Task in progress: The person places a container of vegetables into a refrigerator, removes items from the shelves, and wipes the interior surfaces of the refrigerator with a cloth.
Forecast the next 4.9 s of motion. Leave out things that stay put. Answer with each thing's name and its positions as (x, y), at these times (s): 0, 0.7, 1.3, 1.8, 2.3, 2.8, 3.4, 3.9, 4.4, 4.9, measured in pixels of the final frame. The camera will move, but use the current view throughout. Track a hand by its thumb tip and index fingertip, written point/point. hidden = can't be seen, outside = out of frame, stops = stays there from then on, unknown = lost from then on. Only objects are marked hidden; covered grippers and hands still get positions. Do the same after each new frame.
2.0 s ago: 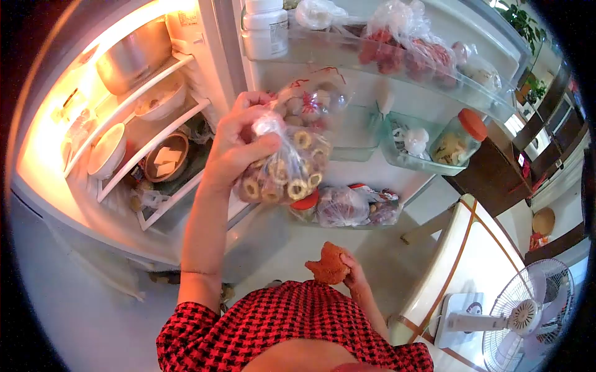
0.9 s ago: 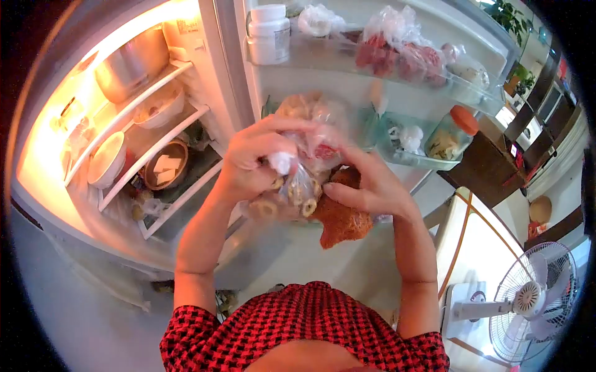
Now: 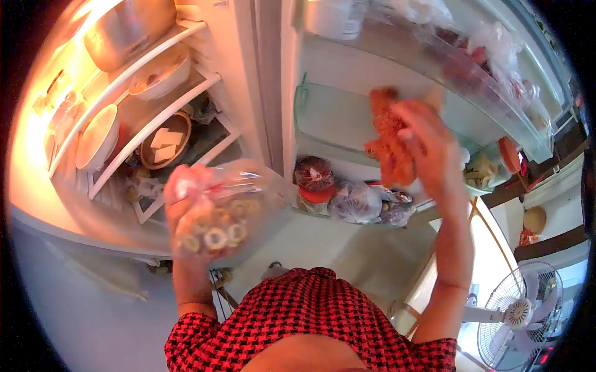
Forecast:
orange-brown cloth: (391, 144) (345, 135) (363, 146) (334, 130) (407, 142) (357, 148) (352, 140) (455, 234) (416, 266) (341, 256)
clear bag of dried fruit rings: (216, 221) (290, 198) (273, 213) (264, 235) (280, 220) (278, 201) (245, 223) (127, 237) (211, 190) (297, 193)
red-printed bag of round food: (261, 191) (316, 173) (303, 182) (292, 204) (310, 196) (297, 177) (276, 197) (227, 142) (338, 127) (367, 122)
left hand: (192, 189)/(197, 190) (299, 166)/(294, 160) (281, 183)/(278, 178) (268, 204)/(265, 201) (290, 192)/(287, 186) (281, 170)/(277, 163) (249, 193)/(242, 189) (108, 165)/(121, 156) (170, 155)/(186, 133) (264, 151)/(277, 114)
right hand: (403, 134)/(404, 118) (330, 124)/(319, 108) (358, 142)/(339, 147) (346, 143)/(340, 138) (390, 129)/(391, 123) (324, 140)/(329, 140) (375, 149)/(371, 138) (494, 268)/(501, 235) (453, 272)/(450, 247) (359, 243)/(370, 192)

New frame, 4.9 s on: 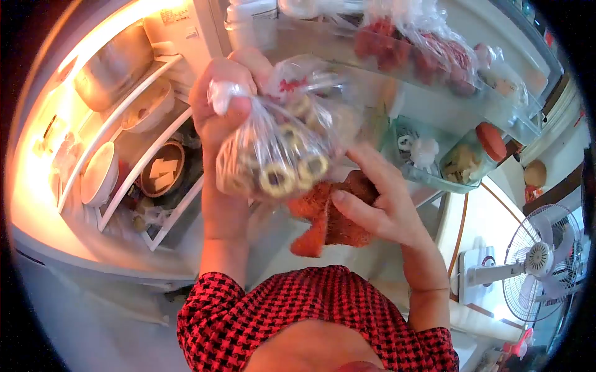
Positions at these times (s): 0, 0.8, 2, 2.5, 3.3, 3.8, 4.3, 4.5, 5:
orange-brown cloth: (331, 214) (338, 222) (368, 219) (359, 198) (355, 201) (361, 210) (384, 241) (399, 243) (411, 253)
clear bag of dried fruit rings: (275, 153) (306, 141) (375, 109) (364, 120) stops
red-printed bag of round food: (321, 98) (267, 81) (267, 81) (267, 81) (297, 103) (296, 91) stops
jar with orange lid: (473, 154) (473, 154) (473, 154) (473, 154) (473, 154) (473, 154) (473, 154) (473, 154) (489, 196)
left hand: (242, 119)/(249, 100) (257, 145)/(250, 126) (374, 94)/(353, 82) (309, 154)/(270, 108) (278, 141)/(261, 100) (343, 147)/(353, 136) (419, 174)/(441, 155) (467, 197)/(476, 147) (480, 198)/(508, 177)
right hand: (343, 199)/(340, 153) (353, 209)/(352, 167) (378, 202)/(388, 156) (370, 171)/(382, 149) (365, 173)/(376, 158) (362, 186)/(373, 159) (385, 230)/(382, 217) (404, 232)/(403, 222) (417, 243)/(416, 236)

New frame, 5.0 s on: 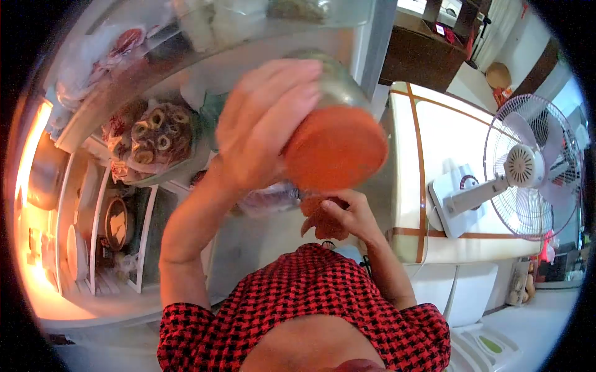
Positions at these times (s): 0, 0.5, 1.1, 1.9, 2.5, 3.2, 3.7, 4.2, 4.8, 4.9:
orange-brown cloth: (323, 219) (341, 258) (400, 252) (375, 35) (368, 133) (392, 71) (357, 186) (396, 101) (279, 116) (307, 95)
jar with orange lid: (328, 126) (364, 217) (431, 206) stops
small knotted plastic bag of dark food: (247, 120) (247, 120) (247, 120) (267, 122) (260, 98) (259, 186) (253, 207) (245, 210) hidden hidden
clear green plastic door bin: (216, 121) (216, 121) (216, 121) (216, 121) (216, 121) (216, 121) (276, 141) (207, 156) (198, 160) (196, 159)
refrigerator door: (205, 93) (205, 93) (205, 93) (198, 90) (185, 79) (210, 87) (185, 109) (185, 115) (176, 112) (176, 112)
left hand: (319, 134)/(308, 85) (366, 224)/(374, 183) (434, 217)/(434, 191) (258, 114)/(249, 96) (241, 87)/(231, 77) (237, 164)/(232, 142) (227, 184)/(223, 167) (236, 185)/(218, 170) stops
right hand: (325, 205)/(324, 197) (366, 236)/(357, 233) (412, 255)/(409, 246) (369, 24)/outside (368, 121)/(375, 107) (401, 13)/(385, 8) (365, 138)/(354, 136) (397, 118)/(427, 85) (253, 138)/(238, 134) (275, 134)/(265, 130)

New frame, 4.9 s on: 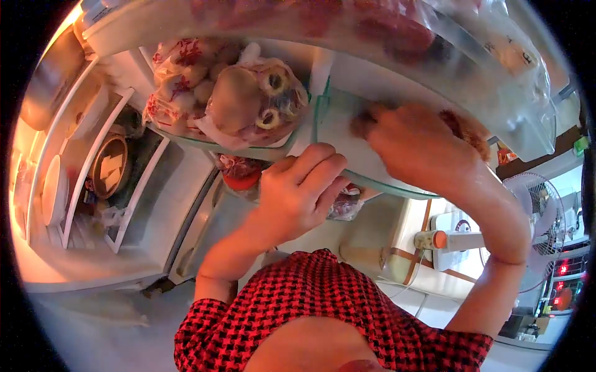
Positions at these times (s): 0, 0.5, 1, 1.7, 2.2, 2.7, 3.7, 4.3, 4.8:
orange-brown cloth: (438, 130) (380, 147) (373, 149) (375, 160) (415, 133) (417, 142) (383, 115) (424, 246) (344, 166)
small knotted plastic bag of dark food: hidden hidden (349, 206) hidden hidden hidden hidden (344, 199) (313, 194)
clear green plastic door bin: (372, 151) (373, 153) (373, 156) (372, 153) (375, 144) (380, 140) (379, 145) stops
right hand: (391, 146)/(378, 136) (371, 137)/(353, 111) (368, 146)/(344, 115) (373, 144)/(347, 117) (386, 151)/(361, 118) (419, 154)/(403, 121) (395, 138)/(372, 99) (426, 237)/(425, 225) (364, 148)/(352, 138)

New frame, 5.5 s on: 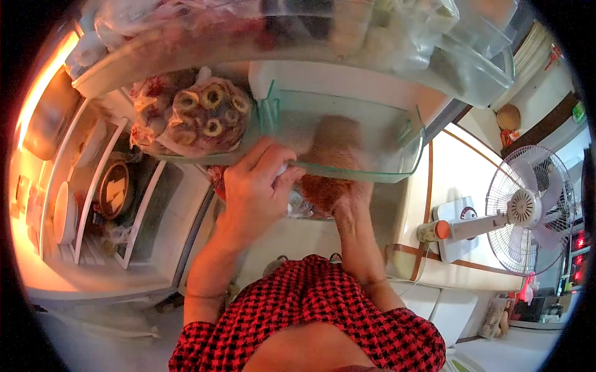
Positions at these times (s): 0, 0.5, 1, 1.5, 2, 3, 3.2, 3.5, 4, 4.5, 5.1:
orange-brown cloth: (331, 167) (342, 173) (324, 178) (335, 187) (376, 239) (433, 261) (431, 256) (444, 239) (318, 191) (318, 159) (326, 126)
small knotted plastic bag of dark food: (294, 195) (298, 199) (285, 200) (269, 267) (337, 262) (435, 177) (442, 182) (459, 193) hidden hidden hidden
clear green plastic door bin: (342, 133) (343, 138) (342, 137) (337, 217) (383, 241) (453, 169) (454, 181) stops
refrigerator door: (263, 82) (263, 82) (263, 82) (263, 82) (263, 82) (263, 82) (263, 82) (263, 82) (263, 82) (272, 94) (265, 100)
left hand: (296, 170)/(289, 160) (299, 175)/(288, 161) (297, 175)/(287, 163) (287, 243)/(279, 232) (339, 251)/(339, 237) (443, 177)/(441, 170) (444, 183)/(444, 172) (438, 239)/(440, 221) (313, 177)/(295, 160) (330, 144)/(332, 134) (341, 123)/(343, 114)
right hand: (359, 147)/(339, 136) (368, 156)/(366, 142) (350, 149)/(349, 137) (346, 177)/(344, 165) (378, 239)/(378, 229) (438, 258)/(437, 253) (436, 257)/(435, 251) (447, 241)/(449, 226) (453, 142)/(458, 125) (461, 98)/(442, 79) (466, 111)/(447, 89)

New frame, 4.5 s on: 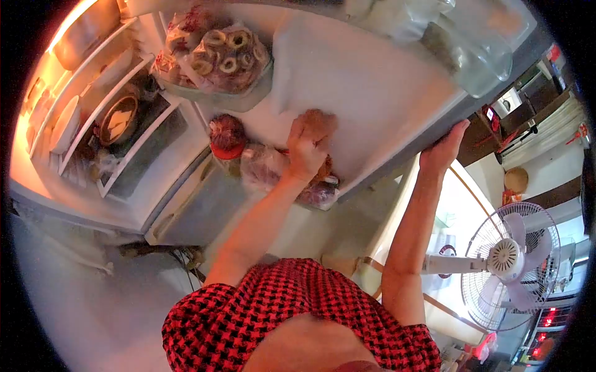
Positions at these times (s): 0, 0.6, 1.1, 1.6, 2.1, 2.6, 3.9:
orange-brown cloth: (315, 139) (329, 104) (327, 125) (303, 149) (304, 158) (304, 156) (276, 86)
refrigerator door: (289, 60) (286, 60) (278, 66) (272, 66) (268, 65) (263, 65) (271, 60)
left hand: (331, 129)/(334, 119) (345, 106)/(348, 96) (340, 109)/(332, 97) (322, 121)/(305, 118) (322, 123)/(301, 122) (317, 116)/(303, 118) (329, 49)/(317, 23)
right hand: (468, 121)/(455, 101) (470, 132)/(457, 110) (470, 147)/(460, 119) (469, 157)/(461, 128) (467, 159)/(461, 130) (461, 162)/(462, 132) (463, 156)/(462, 128)

